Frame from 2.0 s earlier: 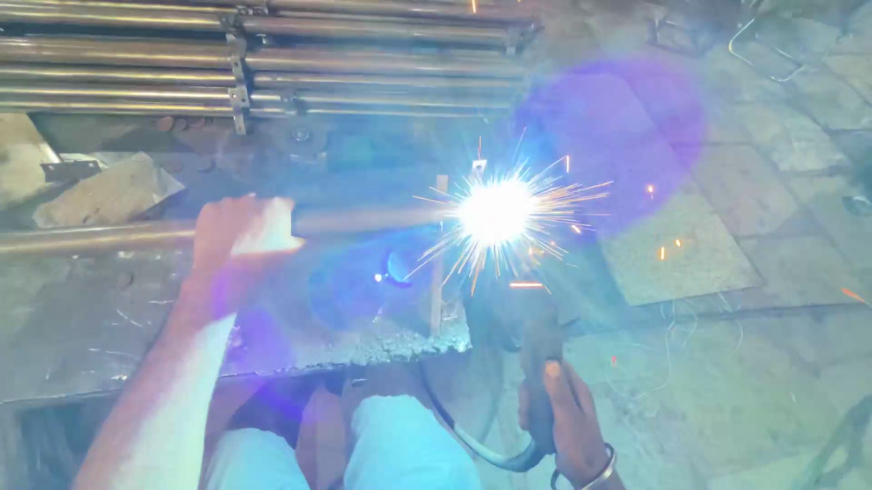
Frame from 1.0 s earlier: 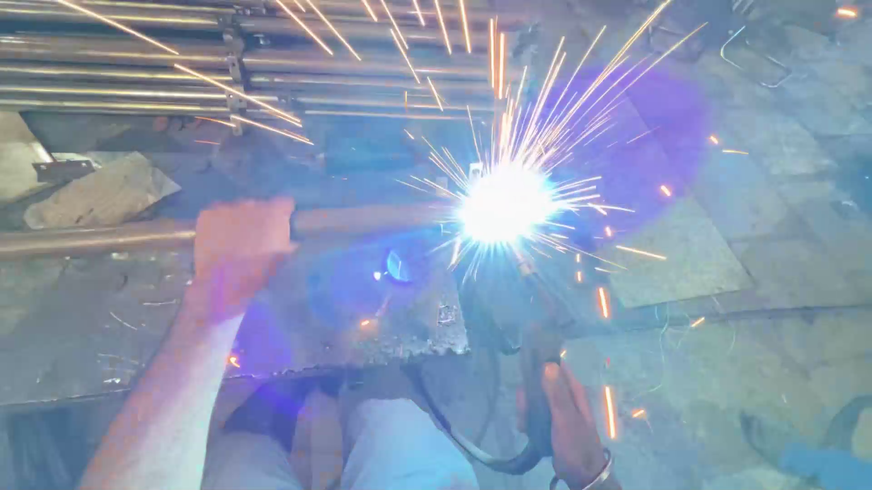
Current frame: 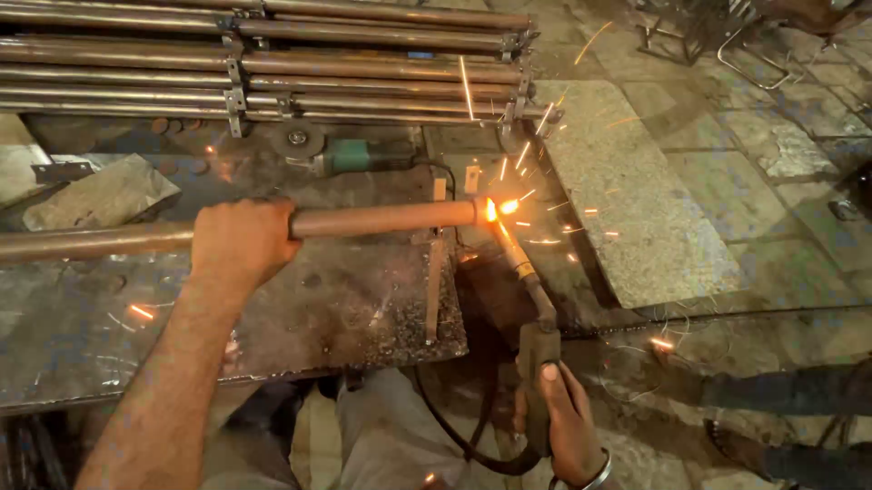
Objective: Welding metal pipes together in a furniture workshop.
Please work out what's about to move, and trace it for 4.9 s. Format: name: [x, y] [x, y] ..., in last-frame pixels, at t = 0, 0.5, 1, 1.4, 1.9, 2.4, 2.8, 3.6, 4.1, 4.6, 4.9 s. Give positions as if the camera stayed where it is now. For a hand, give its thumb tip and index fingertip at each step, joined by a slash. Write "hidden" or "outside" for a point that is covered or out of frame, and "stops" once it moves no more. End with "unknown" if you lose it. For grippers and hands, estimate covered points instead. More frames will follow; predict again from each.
left hand: [289, 240]/[282, 225] [288, 241]/[283, 227] [291, 249]/[271, 232] [298, 247]/[283, 228] [298, 250]/[286, 222] [284, 242]/[272, 234] [282, 241]/[279, 226] [286, 246]/[283, 228] [303, 250]/[279, 234] [297, 256]/[279, 218] [287, 255]/[271, 237]
right hand: [553, 360]/[520, 364] [551, 367]/[522, 372] [550, 368]/[520, 378] [550, 367]/[520, 371] [549, 365]/[523, 376] [546, 371]/[522, 377] [546, 371]/[521, 374] [542, 376]/[539, 369] [543, 372]/[519, 377] stops

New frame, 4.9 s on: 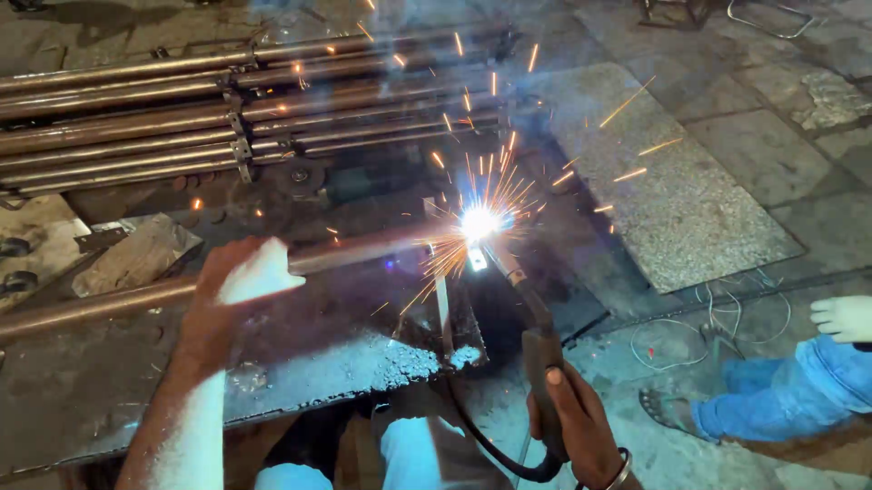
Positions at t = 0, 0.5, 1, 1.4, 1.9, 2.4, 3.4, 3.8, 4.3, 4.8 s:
long metal pipe with end bracket: [252, 272] [254, 275] [254, 275] [253, 272] [253, 271] [252, 271] [249, 276] [242, 279] [238, 275] [235, 274]
left hand: [297, 284]/[281, 269] [304, 300]/[296, 272] [296, 285]/[281, 266] [297, 284]/[284, 251] [288, 277]/[280, 262] [288, 281]/[282, 264] [289, 282]/[274, 268] [286, 278]/[274, 264] [284, 273]/[272, 262] [283, 270]/[270, 263]

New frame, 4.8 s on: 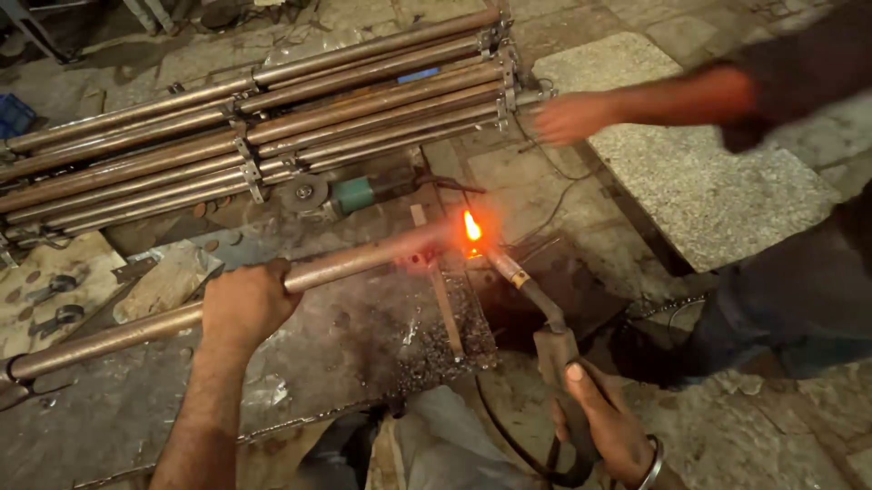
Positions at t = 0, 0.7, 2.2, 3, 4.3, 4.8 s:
long metal pipe with end bracket: [252, 293] [254, 292] [237, 279] [246, 298] [221, 288] [229, 287]
black MIG welding torch: [555, 344] [556, 343] [591, 351] [561, 357] [544, 336] [548, 337]
left hand: [297, 285]/[285, 279] [301, 285]/[289, 277] [296, 271]/[282, 259] [288, 304]/[295, 274] [282, 282]/[268, 269] [287, 279]/[276, 265]
right hand: [573, 360]/[548, 382] [574, 360]/[546, 377] [612, 382]/[590, 380] [574, 385]/[558, 375] [567, 359]/[562, 350] [565, 362]/[544, 350]

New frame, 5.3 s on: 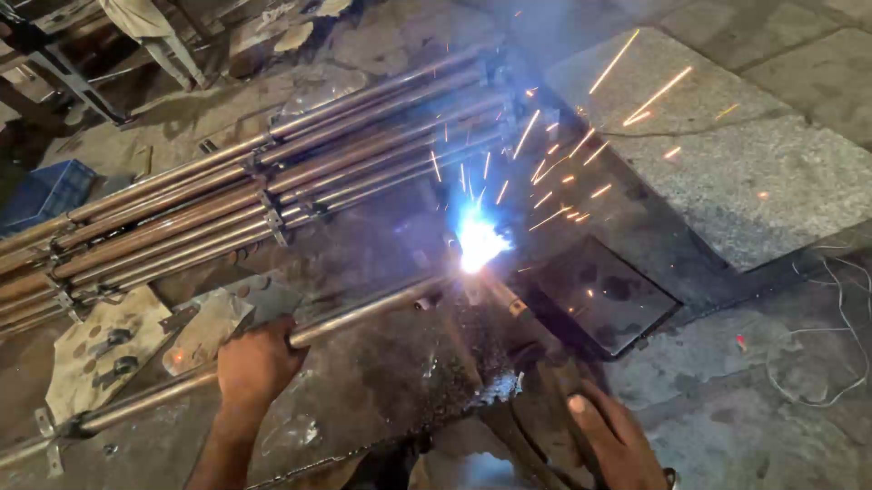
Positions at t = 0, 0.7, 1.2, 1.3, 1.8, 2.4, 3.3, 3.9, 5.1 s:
long metal pipe with end bracket: [252, 355] [251, 360] [252, 359] [253, 355] [253, 357] [256, 359] [256, 359] [257, 359] [270, 358]
left hand: [305, 341]/[289, 324] [306, 341]/[288, 334] [311, 342]/[293, 331] [307, 342]/[290, 333] [303, 340]/[294, 334] [307, 339]/[294, 335] [307, 351]/[297, 343] [308, 349]/[294, 347] [310, 359]/[307, 348]
right hand: [579, 400]/[586, 387] [587, 408]/[595, 389] [583, 408]/[588, 389] [582, 404]/[585, 390] [578, 409]/[565, 393] [575, 404]/[552, 383] [578, 409]/[553, 378] [580, 403]/[563, 393] [589, 408]/[569, 410]

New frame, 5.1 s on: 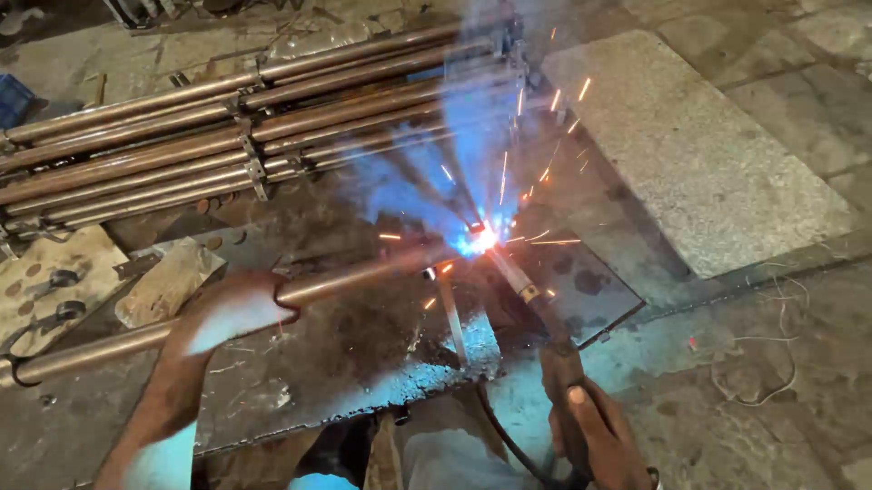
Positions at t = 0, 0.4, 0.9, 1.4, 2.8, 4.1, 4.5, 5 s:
long metal pipe with end bracket: [252, 305] [258, 301] [256, 300] [258, 301] [258, 303] [266, 302] stops
left hand: [296, 312]/[292, 300] [291, 280]/[268, 290] [282, 304]/[277, 276] [283, 308]/[273, 294] [294, 305]/[286, 290] [290, 311]/[282, 298] [299, 295]/[287, 279] [294, 301]/[284, 285]
right hand: [577, 388]/[552, 389] [584, 389]/[565, 394] [581, 387]/[554, 384] [581, 388]/[559, 391] [584, 390]/[559, 392] [590, 390]/[563, 389] [590, 384]/[570, 405] [594, 389]/[563, 389]

